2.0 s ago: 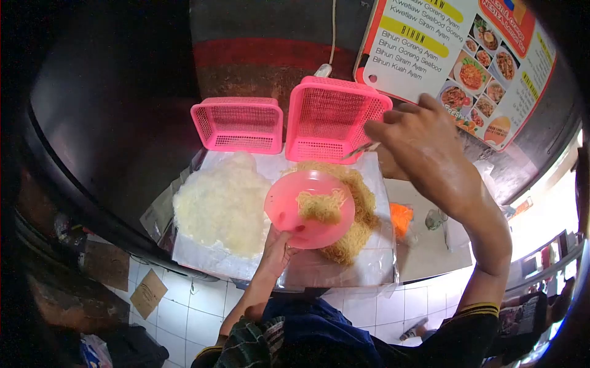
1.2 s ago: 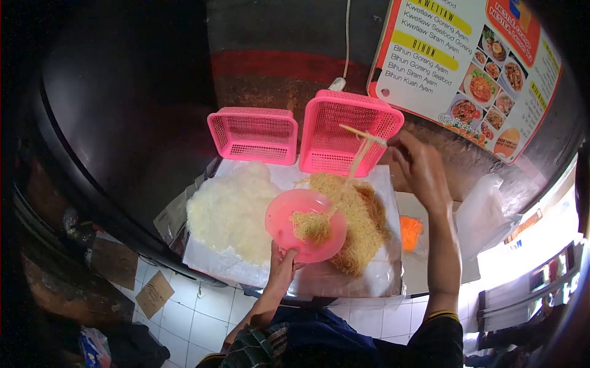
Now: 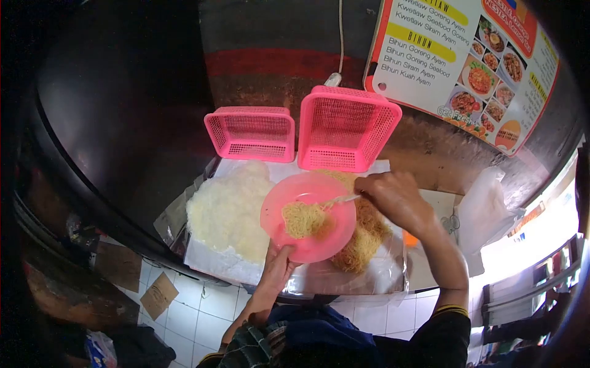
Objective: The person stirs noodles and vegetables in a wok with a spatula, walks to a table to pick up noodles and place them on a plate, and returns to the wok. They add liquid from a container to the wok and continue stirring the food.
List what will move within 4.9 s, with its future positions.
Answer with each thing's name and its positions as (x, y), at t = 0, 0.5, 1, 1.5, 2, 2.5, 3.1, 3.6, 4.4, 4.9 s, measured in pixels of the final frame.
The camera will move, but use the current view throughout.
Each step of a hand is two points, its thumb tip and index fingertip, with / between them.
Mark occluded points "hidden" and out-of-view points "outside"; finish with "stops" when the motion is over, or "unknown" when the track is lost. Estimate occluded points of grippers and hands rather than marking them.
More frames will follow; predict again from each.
pink plastic plate: (308, 217) (278, 206) (260, 218) (260, 216) (274, 215) (314, 215) (316, 221) (320, 233) (321, 226) (303, 231)
wooden chopstick: (339, 201) (344, 220) (375, 148) (398, 89) (380, 126) (360, 162) (384, 216) (378, 129) (346, 226) (367, 201)
portion of yellow noodles: (306, 220) (278, 212) (260, 224) (260, 221) (275, 222) (310, 218) (319, 222) (323, 235) (324, 228) (306, 234)
left hand: (295, 247)/(288, 224) (261, 238)/(253, 217) (248, 249)/(239, 228) (249, 245)/(237, 224) (260, 243)/(252, 224) (294, 240)/(288, 217) (294, 245)/(292, 225) (302, 256)/(296, 233) (298, 245)/(298, 230) (291, 254)/(280, 235)
right hand: (367, 194)/(365, 190) (357, 216)/(357, 216) (396, 160)/(395, 158) (427, 102)/(425, 102) (454, 9)/(452, 10) (392, 163)/(382, 160) (402, 210)/(402, 207) (410, 147)/(408, 140) (373, 240)/(363, 232) (398, 212)/(389, 204)

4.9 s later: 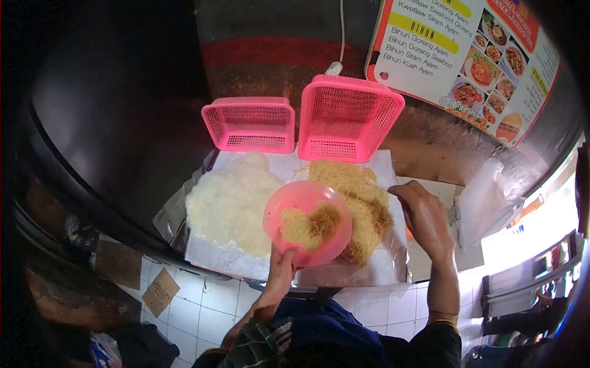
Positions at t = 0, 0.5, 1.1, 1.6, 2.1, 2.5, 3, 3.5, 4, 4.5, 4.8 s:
pink plastic plate: (307, 224) (293, 243) (442, 337) (475, 343) (512, 337) (511, 357) (519, 343) (520, 351) hidden hidden hidden
wooden chopstick: (371, 192) (356, 223) (356, 223) hidden hidden hidden hidden hidden hidden hidden hidden
portion of yellow noodles: (310, 226) (293, 242) (458, 343) (489, 344) (525, 335) (522, 357) (529, 341) (529, 348) hidden hidden hidden
left hand: (295, 248)/(283, 228) (274, 266)/(264, 245) (426, 342)/(428, 327) (468, 340)/(473, 329) (512, 330)/(514, 325) (514, 350)/(513, 347) (521, 337)/(520, 334) (523, 343)/(521, 342) unknown
right hand: (406, 204)/(396, 196) (380, 256)/(380, 248) (450, 367)/(448, 367) outside outside outside outside outside outside (518, 356)/(517, 356) (526, 345)/(525, 345)

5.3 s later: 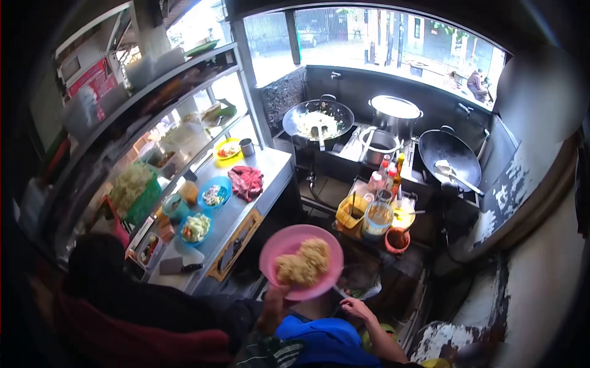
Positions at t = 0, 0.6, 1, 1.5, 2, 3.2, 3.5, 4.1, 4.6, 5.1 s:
pink plastic plate: (301, 262) (297, 96) (272, 40) (122, 50) hidden hidden hidden hidden hidden hidden
portion of yellow noodles: (302, 263) (301, 99) (288, 83) hidden hidden hidden hidden hidden hidden hidden
long metal spatula: (320, 136) (320, 136) (320, 136) (320, 136) (326, 120) (302, 123) (310, 122) (308, 118) (312, 123) (309, 119)
left hand: (288, 287)/(287, 274) (291, 111)/(288, 97) (265, 51)/(260, 42) (115, 41)/(102, 41) (189, 279)/(184, 277) (284, 165)/(284, 168) (307, 175)/(303, 177) (308, 172)/(303, 178) (265, 155)/(260, 153) (244, 164)/(242, 167)
right hand: (342, 306)/(340, 302) (346, 262)/(345, 258) (313, 155)/(314, 152) (315, 141)/(317, 137) (332, 129)/(332, 123) (304, 118)/(305, 120) (307, 118)/(307, 119) stops

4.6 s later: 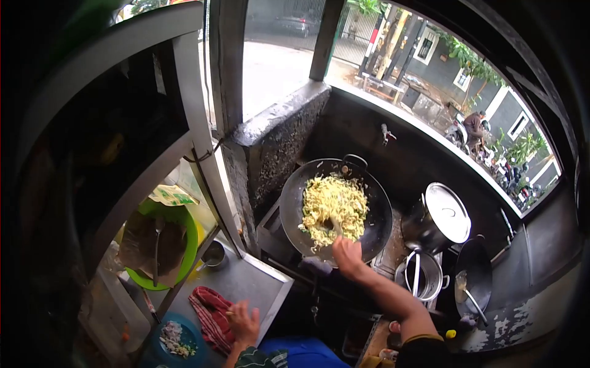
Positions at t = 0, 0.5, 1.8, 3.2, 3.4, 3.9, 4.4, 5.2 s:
long metal spatula: (337, 230) (335, 224) (347, 241) (357, 275) (365, 280) (362, 277) (378, 283) (368, 263)
black wok with cloth-wrapped handle: (336, 212) (336, 212) (341, 227) (339, 230) (334, 236) (337, 230) (340, 226) (339, 225)
red checked cloth: (213, 316) (226, 318) (222, 315) stops
left hand: (259, 310)/(249, 301) (218, 303)/(215, 307) (323, 276)/(325, 280) (329, 285)/(331, 291) (331, 288)/(332, 293) (334, 283)/(335, 286) (327, 275)/(327, 278) (328, 272)/(329, 277)
right hand: (340, 246)/(341, 243) (340, 243)/(343, 240) (372, 249)/(364, 245) (367, 314)/(377, 299) (390, 318)/(392, 301) (382, 307)/(385, 292) (397, 319)/(400, 302) (375, 312)/(385, 294)

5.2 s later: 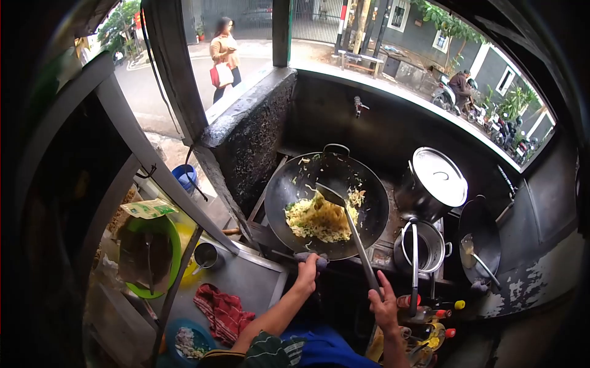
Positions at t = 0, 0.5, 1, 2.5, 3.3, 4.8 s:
long metal spatula: (358, 241) (344, 247) (336, 264) outside outside (352, 367)
small metal sauce spoon: hidden hidden (396, 352) (394, 353) (405, 364) (397, 348)
left hand: (318, 256)/(320, 261) (326, 261)/(324, 267) (310, 316)/(306, 307) outside outside outside
right hand: (370, 292)/(378, 272) (346, 288)/(355, 273) (399, 354)/(401, 352) (396, 353)/(397, 356) (406, 367)/(407, 367) (398, 348)/(398, 351)

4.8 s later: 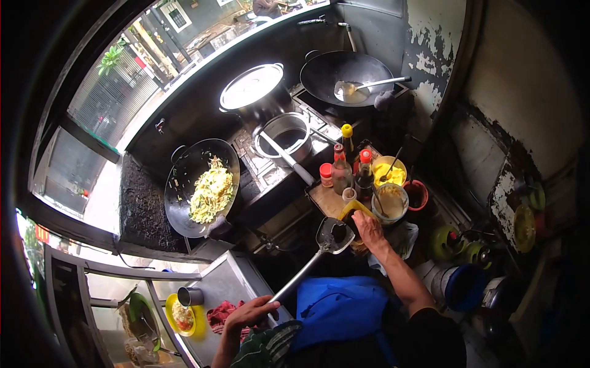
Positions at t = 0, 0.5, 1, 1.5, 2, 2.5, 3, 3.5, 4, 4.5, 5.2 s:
small metal sauce spoon: (352, 217) (354, 221) (355, 224) (350, 216) (356, 225) (356, 221) (359, 209) (355, 224) (373, 227) (357, 225) (362, 229)
left hand: (278, 304)/(278, 310) (279, 303)/(278, 309) (280, 299)/(281, 305) (277, 304)/(277, 309) (274, 310)/(274, 312) (283, 298)/(282, 304) (281, 297)/(280, 304) (282, 298)/(282, 306) (283, 311)/(283, 314) (286, 310)/(284, 315) (290, 305)/(290, 310)
right hand: (353, 216)/(359, 217) (364, 230)/(364, 226) (365, 235)/(365, 229) (352, 216)/(359, 218) (364, 219)/(364, 220) (368, 237)/(365, 230) (368, 216)/(366, 212) (362, 229)/(363, 229) (379, 229)/(380, 231) (362, 219)/(364, 223) (375, 244)/(374, 236)

